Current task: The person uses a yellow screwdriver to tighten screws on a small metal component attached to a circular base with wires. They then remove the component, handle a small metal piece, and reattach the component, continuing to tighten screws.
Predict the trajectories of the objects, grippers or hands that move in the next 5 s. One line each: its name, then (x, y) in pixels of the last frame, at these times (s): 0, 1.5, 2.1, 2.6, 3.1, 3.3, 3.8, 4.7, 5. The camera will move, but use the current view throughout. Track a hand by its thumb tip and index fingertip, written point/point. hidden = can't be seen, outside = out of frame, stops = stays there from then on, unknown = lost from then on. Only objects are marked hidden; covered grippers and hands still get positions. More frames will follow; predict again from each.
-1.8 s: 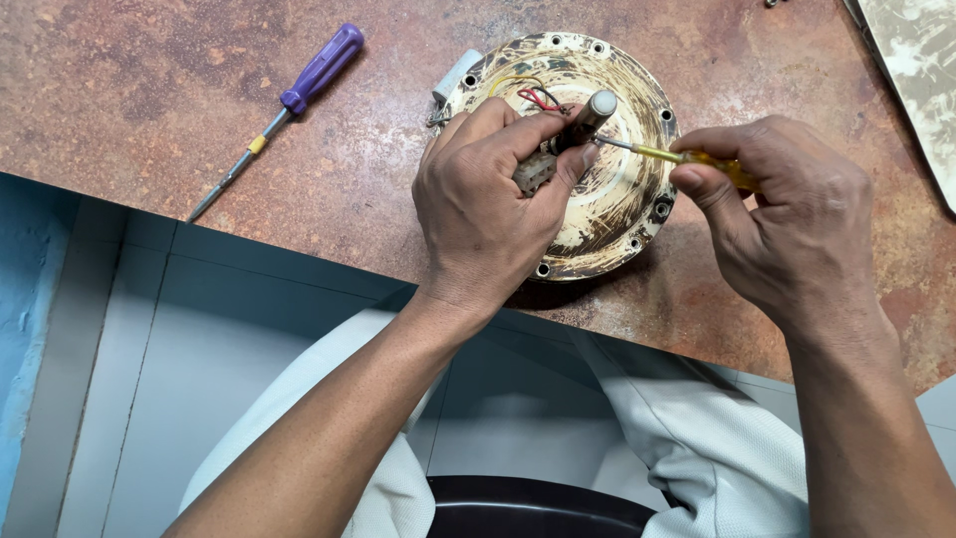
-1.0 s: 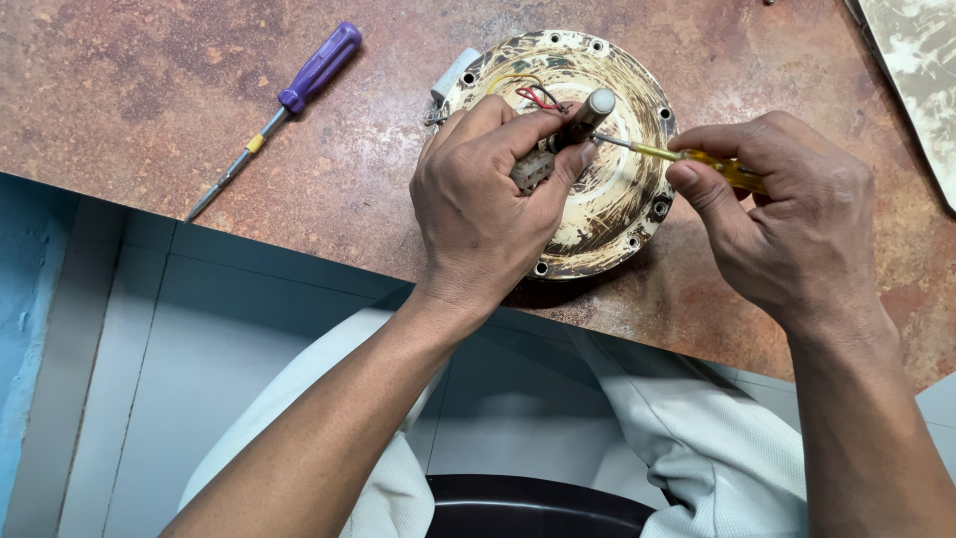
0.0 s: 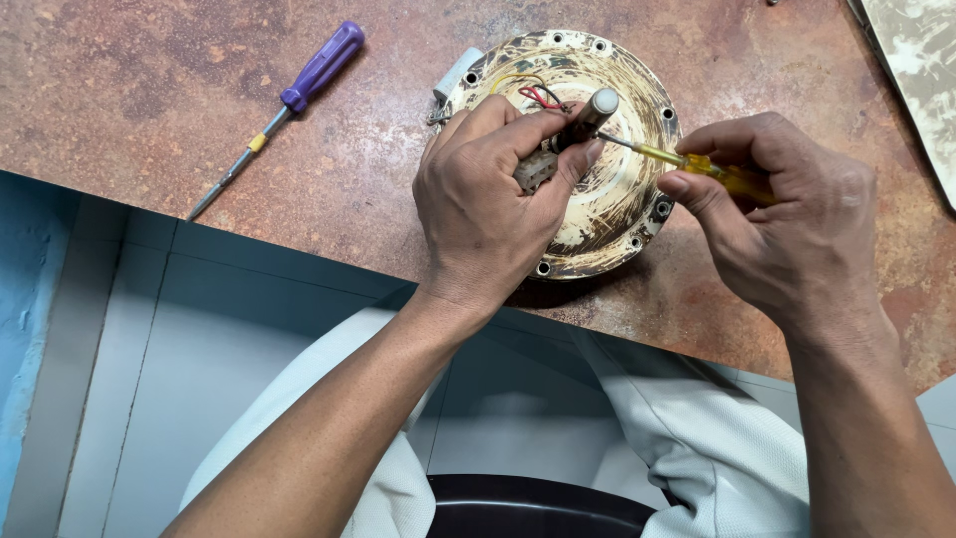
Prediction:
yellow screwdriver: (690, 163) (678, 181) (677, 173) (685, 159) (677, 169) (684, 172) (685, 172) (677, 174) (650, 155)
right hand: (665, 178)/(696, 153) (647, 182)/(684, 141) (656, 182)/(690, 166) (657, 171)/(688, 153) (652, 172)/(674, 158) (659, 175)/(682, 153) (657, 169)/(681, 148) (652, 175)/(676, 162) (647, 163)/(662, 157)

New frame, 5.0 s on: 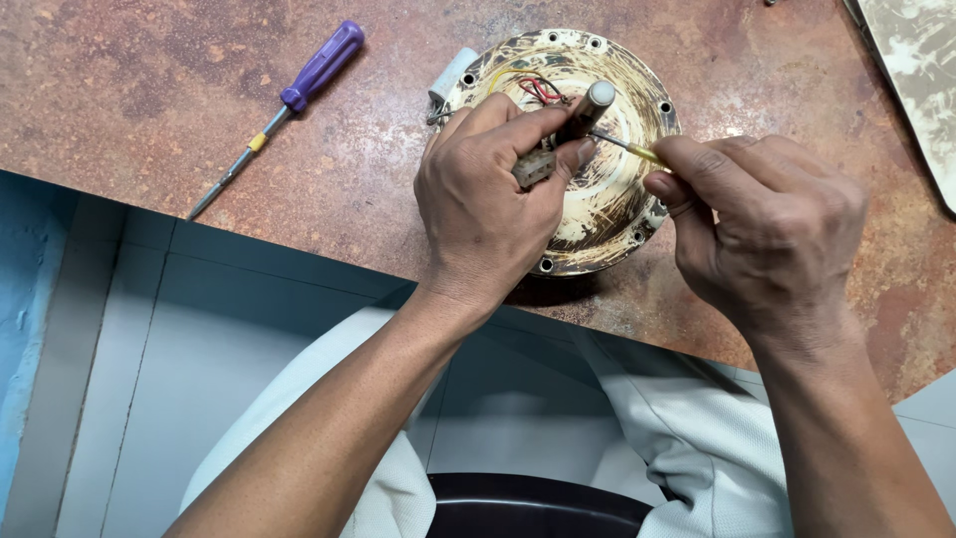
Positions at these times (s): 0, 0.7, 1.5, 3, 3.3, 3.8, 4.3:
yellow screwdriver: (647, 154) (649, 155) (637, 161) (708, 170) (748, 186) (803, 147) (779, 168)
small gray terminal block: (533, 167) (535, 166) (531, 168) (654, 169) (712, 185) (700, 178) (700, 178)
left hand: (594, 150)/(566, 123) (598, 157)/(571, 125) (594, 153)/(568, 121) (644, 255)/(617, 183) (546, 165)/(556, 146) (518, 169)/(537, 163) (515, 174)/(541, 164)
right hand: (644, 162)/(658, 156) (657, 162)/(665, 154) (636, 165)/(645, 155) (656, 202)/(654, 172) (714, 204)/(720, 188) (799, 179)/(803, 123) (781, 196)/(805, 146)

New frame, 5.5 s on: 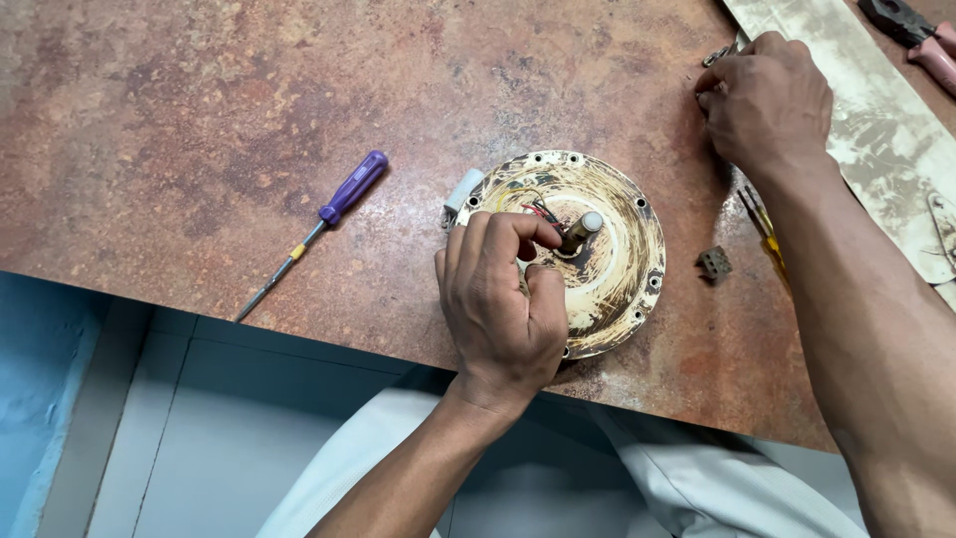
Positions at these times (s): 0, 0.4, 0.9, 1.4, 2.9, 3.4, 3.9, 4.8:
yellow screwdriver: (771, 241) (771, 241) (771, 241) (771, 241) (771, 241) (771, 241) (768, 253) (658, 315)
small metal screw: hidden hidden hidden (563, 353) (562, 357) (562, 354) (570, 331) (573, 330)
left hand: (527, 269)/(546, 245) (488, 245)/(496, 222) (507, 271)/(501, 240) (470, 243)/(474, 223) (548, 377)/(544, 352) (547, 366)/(530, 353) (563, 346)/(533, 334) (557, 350)/(545, 331)
right hand: (708, 89)/(706, 87) (691, 177)/(682, 176) (605, 315)/(597, 290) (574, 366)/(564, 337) (581, 360)/(585, 320) (656, 282)/(664, 264) (763, 291)/(793, 250) (674, 312)/(690, 264)

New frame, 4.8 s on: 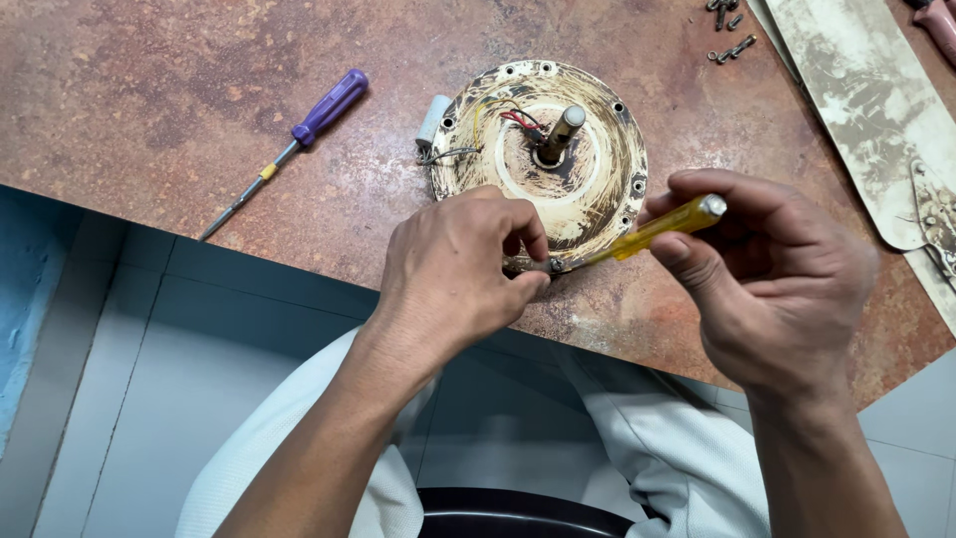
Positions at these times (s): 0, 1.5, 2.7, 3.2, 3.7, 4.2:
yellow screwdriver: (642, 239) (600, 253) stops
left hand: (537, 286)/(526, 266) (556, 282)/(549, 257) (551, 281)/(546, 262) (552, 280)/(548, 260) (563, 276)/(553, 266) (564, 274)/(553, 262)
right hand: (659, 236)/(679, 187) (599, 266)/(614, 213) (590, 268)/(630, 222) (604, 266)/(647, 233) (613, 271)/(652, 237) (596, 270)/(654, 249)

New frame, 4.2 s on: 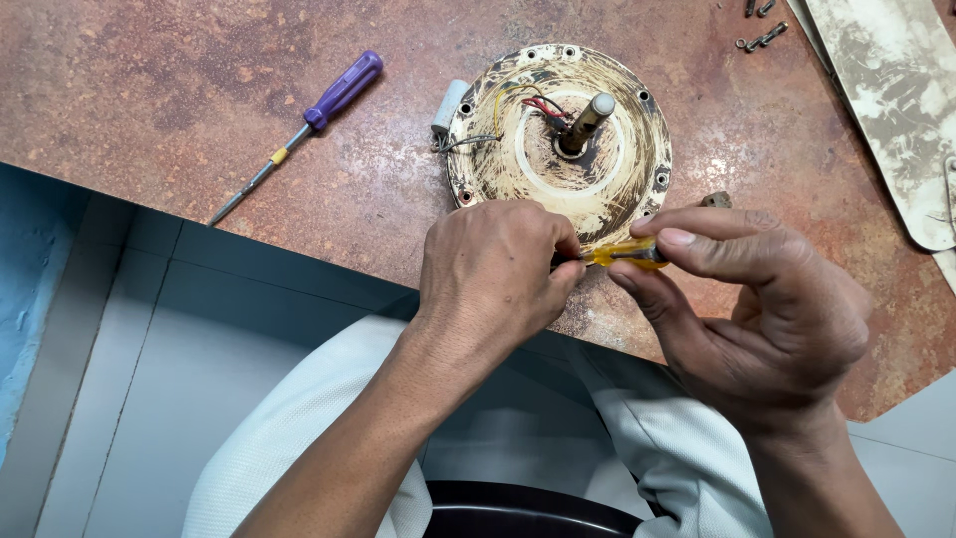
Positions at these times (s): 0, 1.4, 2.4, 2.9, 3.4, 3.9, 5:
yellow screwdriver: (623, 254) (627, 249) (631, 247) (630, 243) (634, 247) (659, 238) (651, 241)
left hand: (580, 269)/(569, 257) (556, 271)/(549, 266) (555, 271)/(550, 266) (553, 271)/(548, 269) (569, 277)/(557, 259) stops
right hand: (617, 267)/(680, 246) (649, 255)/(685, 225) (645, 260)/(693, 233) (635, 259)/(696, 225) (625, 260)/(652, 214) (623, 253)/(634, 227) (607, 253)/(653, 218)

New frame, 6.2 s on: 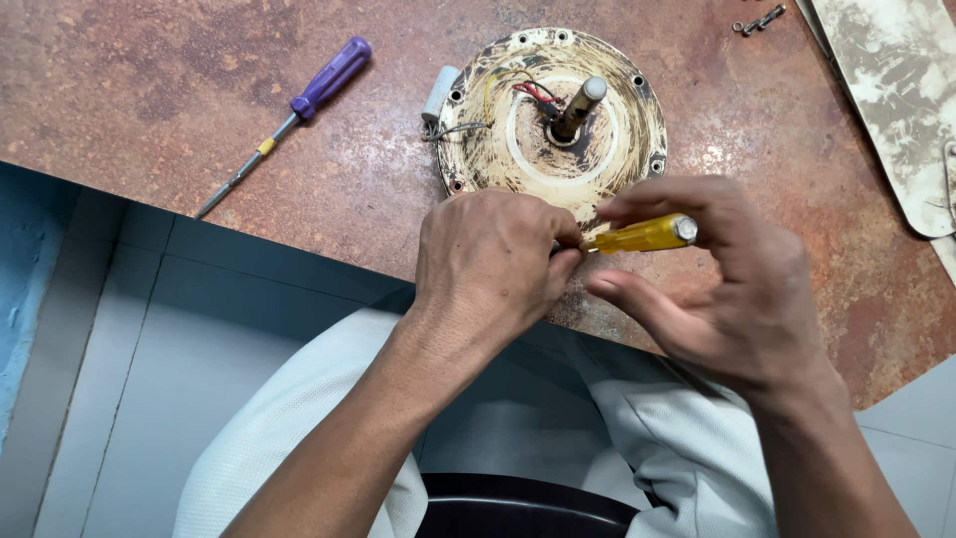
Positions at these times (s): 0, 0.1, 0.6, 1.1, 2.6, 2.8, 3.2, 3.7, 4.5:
left hand: (577, 256)/(574, 243) (575, 254)/(575, 244) (554, 261)/(551, 256) stops
right hand: (597, 277)/(641, 211) (656, 262)/(685, 190) (657, 264)/(675, 227) (650, 261)/(720, 225) (677, 254)/(707, 241) (688, 253)/(717, 227) (661, 244)/(716, 230) (670, 243)/(693, 229) (660, 243)/(698, 228)

